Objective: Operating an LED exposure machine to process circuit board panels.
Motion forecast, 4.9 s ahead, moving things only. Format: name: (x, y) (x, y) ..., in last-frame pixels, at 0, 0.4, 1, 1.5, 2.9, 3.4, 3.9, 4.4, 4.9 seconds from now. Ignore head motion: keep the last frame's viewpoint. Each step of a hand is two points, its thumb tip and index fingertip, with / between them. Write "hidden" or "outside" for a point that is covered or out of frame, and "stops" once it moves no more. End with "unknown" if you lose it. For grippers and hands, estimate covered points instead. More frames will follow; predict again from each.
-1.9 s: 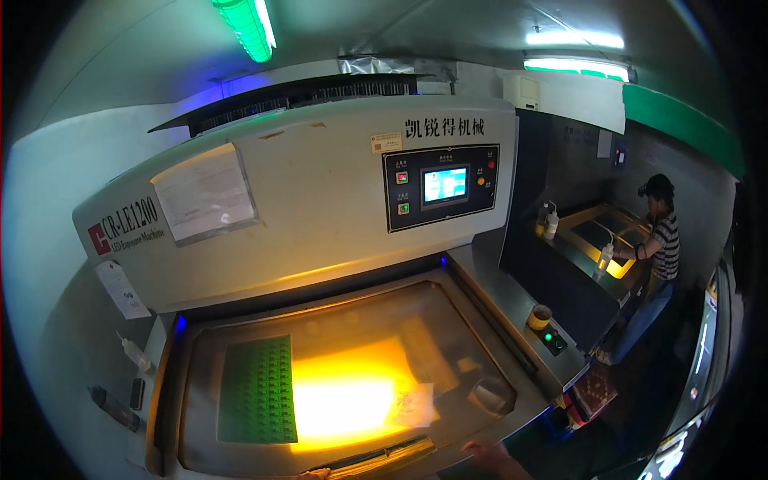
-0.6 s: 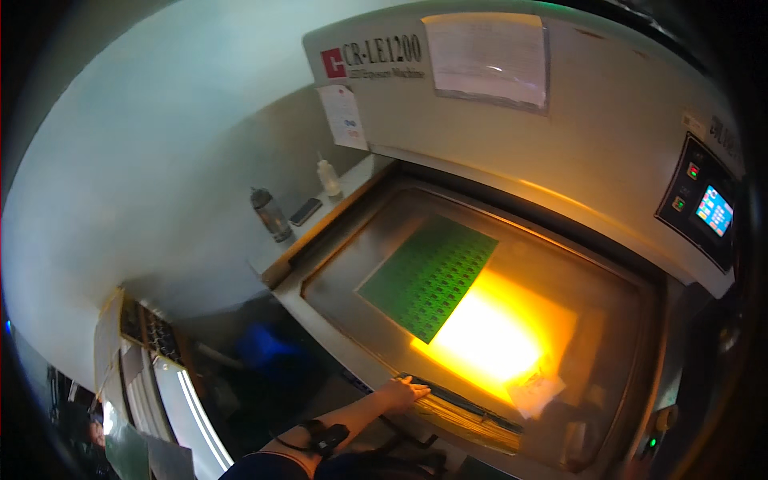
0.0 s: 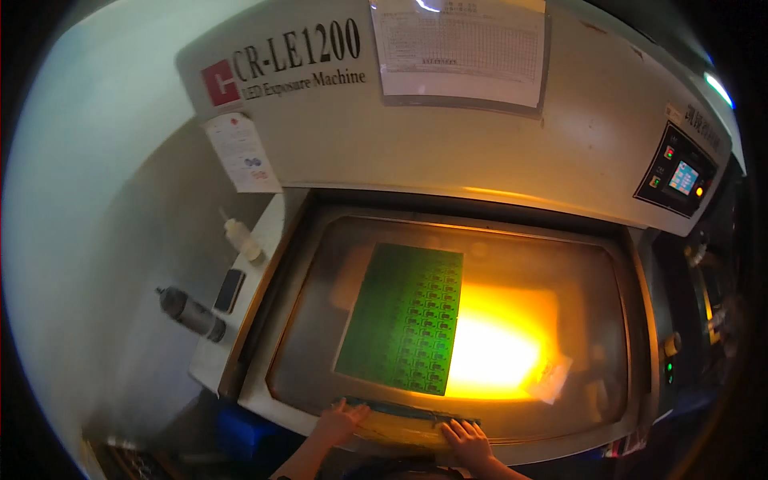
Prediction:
yellow squeegee with dark blade: (402, 426) (403, 307) (387, 361) (413, 373) hidden hidden (427, 418) stops
green circuit board panel: hidden hidden hidden hidden (540, 462) (540, 462) (540, 462) (402, 365) (438, 380)
exposure tray lid with black handle: hidden hidden hidden (475, 211) (518, 336) (577, 340) (547, 305) (462, 262) (462, 262)
left hand: (356, 422)/(370, 405) (358, 300)/(371, 288) (347, 344)/(355, 337) (352, 379)/(371, 363) (399, 425)/(423, 433) (396, 460)/(433, 479) (435, 435)/(459, 406) (363, 385)/(346, 348) (350, 397)/(346, 363)
right hand: (452, 441)/(446, 426) (447, 325)/(437, 302) (438, 375)/(427, 354) (449, 401)/(445, 380) outside outside (488, 459)/(484, 456) (476, 365)/(482, 382) (447, 438)/(442, 445)

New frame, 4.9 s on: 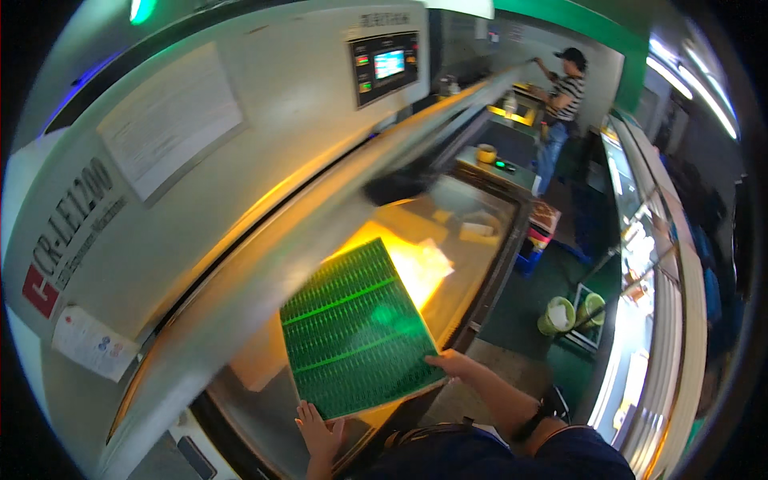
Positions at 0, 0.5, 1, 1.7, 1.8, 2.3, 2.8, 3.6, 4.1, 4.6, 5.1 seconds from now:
green circuit board panel: (354, 330) (584, 392) (592, 477) outside outside hidden hidden hidden hidden hidden hidden
green circuit board panel: hidden hidden hidden (642, 475) (637, 439) (346, 351) (291, 353) stops
exposure tray lid with black handle: (294, 246) (294, 246) (294, 246) (294, 246) (294, 246) (294, 246) (294, 246) (336, 291) (337, 302) (337, 306) (367, 292)
left hand: (343, 418)/(311, 406) (373, 371)/(383, 370) (598, 466)/(591, 472) (592, 434)/(590, 431) (563, 414)/(561, 408) (380, 391)/(385, 393) (370, 392)/(377, 386) (420, 405)/(407, 392) (379, 368)/(359, 360) (364, 389)/(338, 377) (382, 390)/(327, 380)
right hand: (426, 359)/(432, 368) (546, 451)/(535, 451) outside outside outside (513, 414)/(510, 418) (493, 182)/(493, 142) (503, 319)/(499, 299) (482, 362)/(486, 343) (487, 359)/(492, 347) (501, 345)/(502, 343)

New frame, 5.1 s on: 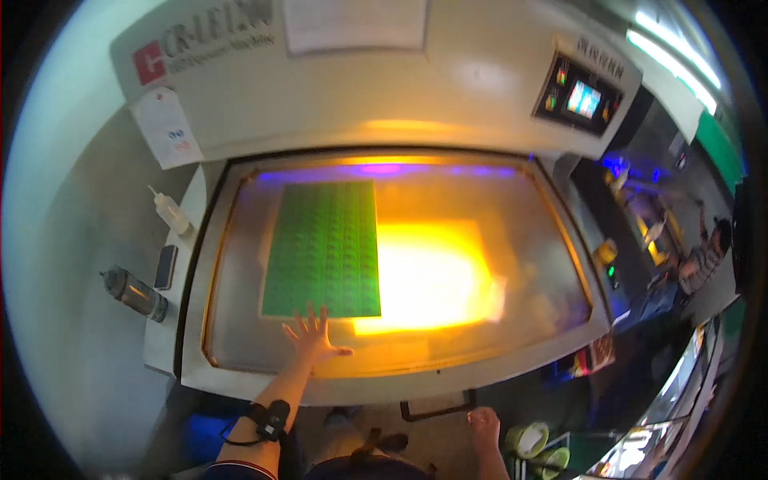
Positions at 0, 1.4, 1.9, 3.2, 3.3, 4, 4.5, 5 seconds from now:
yellow squeegee with dark blade: hidden (420, 439) (515, 475) (327, 290) (325, 266) (319, 191) (321, 360) (364, 372)
left hand: (353, 354)/(323, 306) (354, 359)/(345, 313) (347, 357)/(346, 317) (278, 297)/(295, 278) (277, 273)/(294, 258) (281, 197)/(294, 179) (276, 366)/(287, 338) (300, 391)/(312, 361)
right hand: (471, 415)/(474, 414) (416, 460)/(416, 452) outside (379, 303)/(363, 282) (376, 280)/(359, 257) (362, 199)/(347, 181) (378, 381)/(359, 355) (408, 380)/(392, 358)

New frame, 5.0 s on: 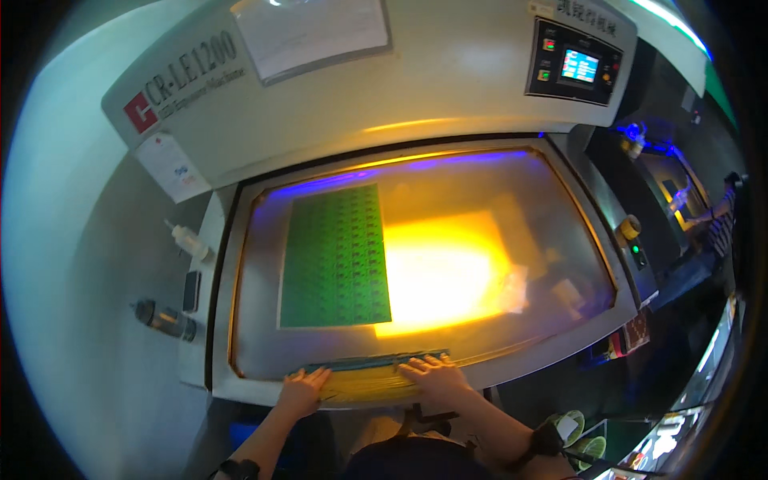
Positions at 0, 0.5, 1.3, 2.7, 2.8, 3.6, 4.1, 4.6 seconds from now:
yellow squeegee with dark blade: (372, 378) (364, 270) (350, 303) (378, 373) (378, 366) (424, 344) (330, 337) (363, 218)
left hand: (315, 399)/(325, 370) (316, 287)/(330, 266) (312, 320)/(319, 296) (308, 390)/(328, 376) (311, 392)/(329, 375) (367, 383)/(371, 364) (272, 351)/(281, 330) (320, 246)/(333, 227)
right hand: (416, 384)/(398, 364) (415, 272)/(392, 256) (405, 300)/(383, 286) (417, 382)/(397, 359) (416, 380)/(394, 355) (613, 270)/(617, 261) (521, 390)/(522, 392) (463, 398)/(461, 402)

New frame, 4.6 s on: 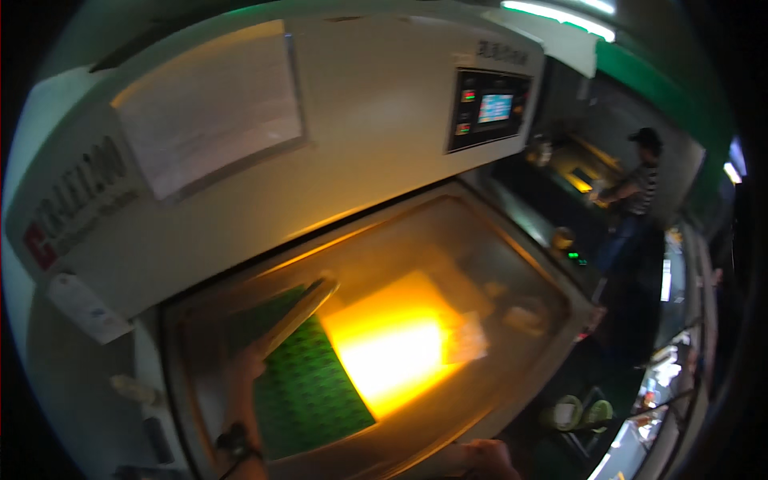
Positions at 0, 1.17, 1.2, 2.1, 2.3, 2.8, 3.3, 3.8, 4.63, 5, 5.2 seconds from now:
yellow squeegee with dark blade: (294, 318) (417, 425) (419, 422) (427, 420) stops
green circuit board panel: hidden hidden hidden (272, 359) (272, 359) (272, 359) (272, 359) (328, 427) (315, 428) (334, 454) (370, 473)
exposure tray lid with black handle: hidden hidden hidden (321, 326) (311, 345) (306, 361) (270, 380) (293, 364) (301, 357) stops
left hand: (260, 360)/(265, 337) outside/(395, 475) outside outside outside outside (309, 452)/(280, 455) (279, 442)/(274, 448) (277, 453)/(278, 452) (314, 479)/(304, 465) outside
right hand: (471, 448)/(469, 451) (454, 402)/(436, 400) (455, 402)/(438, 400) (415, 414)/(405, 399) (435, 429)/(424, 413) (507, 407)/(504, 399) (526, 376)/(553, 359) (505, 376)/(530, 364) (504, 386)/(518, 377) (484, 453)/(508, 426) outside

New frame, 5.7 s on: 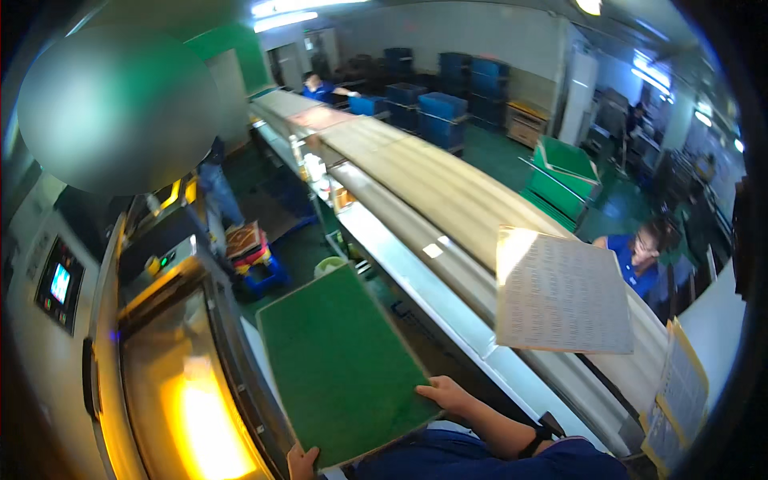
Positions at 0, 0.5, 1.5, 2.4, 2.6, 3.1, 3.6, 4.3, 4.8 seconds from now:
green circuit board panel: (342, 366) (486, 380) (528, 330) hidden hidden hidden hidden hidden hidden
white circuit board panel: (560, 292) (560, 292) (230, 396) hidden hidden outside stops
exposure tray lid with black handle: (102, 360) (102, 360) (102, 360) (102, 360) (133, 467) (177, 455) (206, 447) (206, 451) (188, 430)
left hand: (312, 450)/(312, 436) (440, 331)/(444, 332) (260, 443)/(254, 440) outside outside (263, 431)/(259, 420) (263, 476)/outside (269, 474)/outside (267, 461)/outside
right hand: (415, 391)/(417, 398) (475, 380)/(466, 381) (444, 383)/(451, 391) (144, 357)/(135, 345) (111, 358)/(100, 345) (238, 382)/(233, 371) (298, 385)/(296, 381) (300, 386)/(300, 377) (287, 401)/(282, 401)

